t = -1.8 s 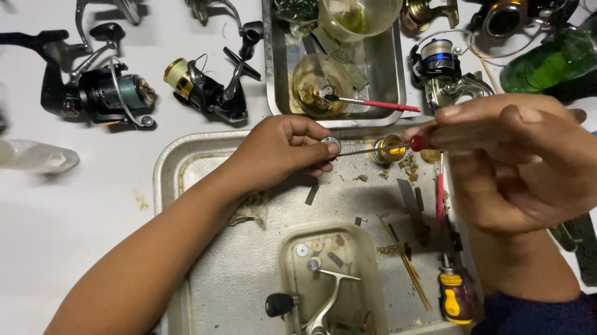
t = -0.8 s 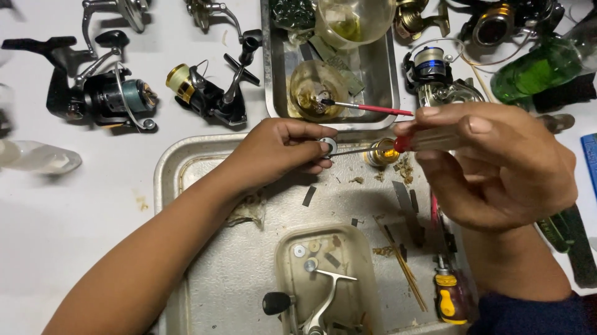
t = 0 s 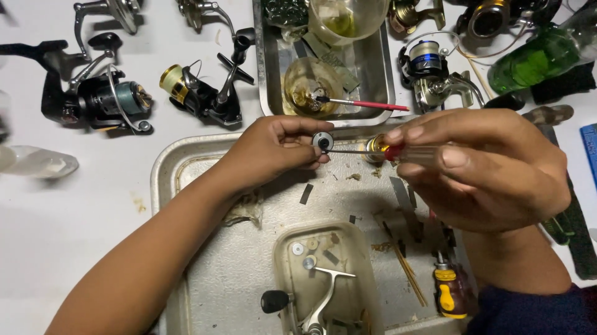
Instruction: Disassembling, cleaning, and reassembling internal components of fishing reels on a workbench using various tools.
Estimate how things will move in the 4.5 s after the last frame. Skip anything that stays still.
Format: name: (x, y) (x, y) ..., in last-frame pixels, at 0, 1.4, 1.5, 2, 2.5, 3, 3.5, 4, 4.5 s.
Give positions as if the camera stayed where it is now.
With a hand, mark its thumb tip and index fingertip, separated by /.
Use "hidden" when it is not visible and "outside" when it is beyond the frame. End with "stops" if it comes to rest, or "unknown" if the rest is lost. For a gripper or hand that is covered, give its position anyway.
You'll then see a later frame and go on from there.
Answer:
long screwdriver with clear and red handle: (394, 153) (443, 143) (443, 143) (447, 133) (450, 133) (436, 133) (437, 134) (435, 139) (433, 143)
left hand: (318, 152)/(331, 128) (330, 171)/(341, 137) (330, 171)/(340, 137) (328, 164)/(332, 130) stops
right hand: (399, 162)/(445, 153) (488, 138)/(532, 112) (476, 151)/(500, 122) (471, 131)/(546, 91) (508, 145)/(564, 96) (462, 127)/(517, 95) (495, 146)/(543, 76) (450, 132)/(510, 119) (451, 152)/(513, 102)

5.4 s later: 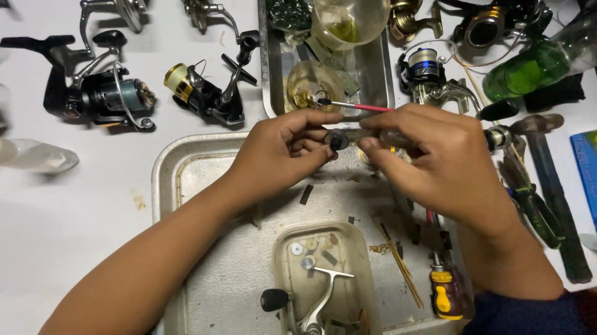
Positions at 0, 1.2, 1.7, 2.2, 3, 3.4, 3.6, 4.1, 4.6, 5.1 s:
long screwdriver with clear and red handle: (387, 137) (376, 148) (414, 118) (505, 109) (483, 124) (484, 125) (481, 123) (477, 116) (484, 113) (480, 118)
small black and silver drag knob: (338, 140) (339, 152) (330, 148) (328, 120) (333, 127) (334, 127) (332, 127) (329, 121) (337, 132) (331, 124)
left hand: (329, 151)/(340, 119) (331, 152)/(344, 139) (323, 145)/(348, 139) (319, 131)/(334, 94) (324, 135)/(342, 109) (326, 142)/(342, 105) (325, 140)/(344, 112) (323, 133)/(337, 104) (332, 145)/(347, 117) (330, 143)/(336, 106)
right hand: (365, 144)/(363, 129) (353, 149)/(347, 146) (403, 124)/(390, 118) outside/(578, 102) (559, 144)/(496, 105) (560, 141)/(484, 105) (546, 138)/(490, 111) (531, 121)/(484, 102) (533, 116)/(495, 95) (525, 120)/(492, 104)

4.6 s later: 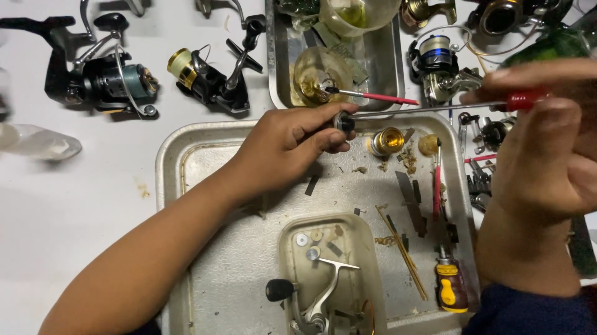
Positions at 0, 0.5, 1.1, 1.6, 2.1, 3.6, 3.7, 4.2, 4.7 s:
long screwdriver with clear and red handle: (504, 103) (498, 109) (492, 105) (491, 110) (489, 107) (449, 149) (449, 149) (448, 149) (453, 153)
small black and silver drag knob: (344, 122) (338, 114) (334, 109) stops
left hand: (339, 136)/(355, 106) (337, 133)/(344, 95) (335, 130)/(340, 88) (334, 127)/(342, 89) (333, 125)/(339, 86) (328, 124)/(338, 85) (329, 125)/(339, 87) (329, 126)/(341, 87) (331, 130)/(341, 92)
right hand: (559, 106)/(517, 84) (549, 111)/(511, 94) (527, 109)/(503, 98) (534, 100)/(512, 93) (534, 107)/(571, 79) (473, 160)/(466, 155) (473, 162)/(465, 150) (476, 162)/(469, 151) (468, 164)/(466, 145)

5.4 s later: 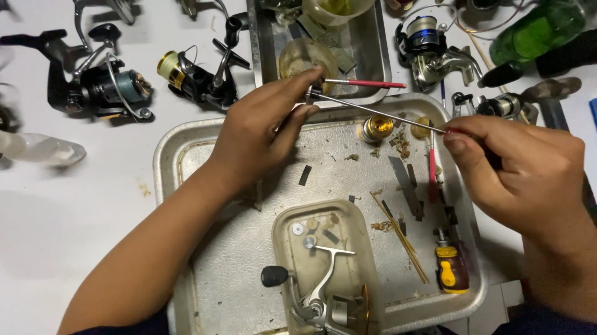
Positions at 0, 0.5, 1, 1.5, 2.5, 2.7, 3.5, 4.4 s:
long screwdriver with clear and red handle: (431, 128) (450, 118) (431, 126) (433, 128) (420, 141) (419, 130) (394, 213) (385, 210)
small black and silver drag knob: (312, 94) (308, 94) (315, 97) (318, 99) (316, 99) (314, 89) (329, 115) (329, 122)
left hand: (316, 113)/(318, 74) (316, 114)/(306, 87) (310, 101)/(324, 80) (311, 102)/(326, 80) (316, 113)/(319, 76) (314, 102)/(318, 70) (330, 134)/(333, 102) (331, 138)/(334, 112)
right hand: (451, 134)/(448, 132) (464, 122)/(467, 114) (439, 132)/(448, 120) (442, 132)/(453, 122) (434, 151)/(437, 139) (439, 141)/(442, 131) (414, 212)/(411, 198) (337, 121)/(338, 113)

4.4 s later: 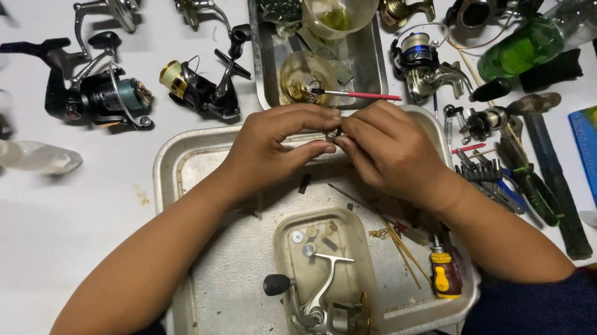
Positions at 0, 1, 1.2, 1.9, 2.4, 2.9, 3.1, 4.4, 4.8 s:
small black and silver drag knob: (332, 135) (334, 138) (334, 134) (353, 142) (353, 156) (347, 155) (347, 152) (347, 149) (349, 153)
left hand: (333, 150)/(336, 125) (337, 149)/(344, 128) (337, 148)/(340, 127) (342, 159)/(357, 145) (352, 170)/(357, 150) (352, 155)/(340, 155) (352, 158)/(345, 147) (355, 160)/(347, 143) (357, 172)/(354, 145)
right hand: (340, 135)/(340, 127) (345, 138)/(341, 131) (339, 140)/(340, 127) (357, 145)/(352, 157) (359, 155)/(363, 169) (346, 158)/(351, 154) (344, 162)/(353, 150) (353, 155)/(358, 151) (350, 161)/(360, 154)

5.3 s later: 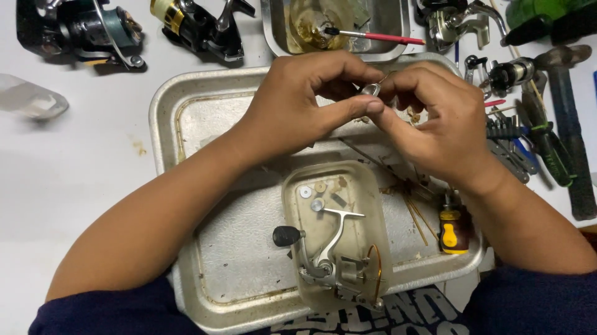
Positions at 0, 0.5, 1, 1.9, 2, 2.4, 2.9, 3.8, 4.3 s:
small black and silver drag knob: (370, 91) (308, 99) (293, 104) hidden hidden hidden hidden hidden hidden
gold and silver reel spool: (392, 83) (392, 83) (392, 83) (403, 82) (397, 85) (391, 108) (385, 113) (402, 93) (388, 96)
left hand: (379, 107)/(378, 82) (308, 117)/(318, 90) (304, 106)/(288, 104) (374, 84)/(390, 38) (376, 100)/(389, 46) (378, 115)/(394, 83) (376, 112)/(395, 91) (396, 132)/(415, 57) (378, 117)/(417, 67)
right hand: (370, 101)/(383, 98) (455, 66)/(466, 46) (469, 83)/(472, 74) (390, 98)/(407, 48) (384, 102)/(414, 54) (367, 130)/(419, 85) (360, 140)/(409, 77) (409, 69)/(383, 72) (398, 69)/(378, 87)

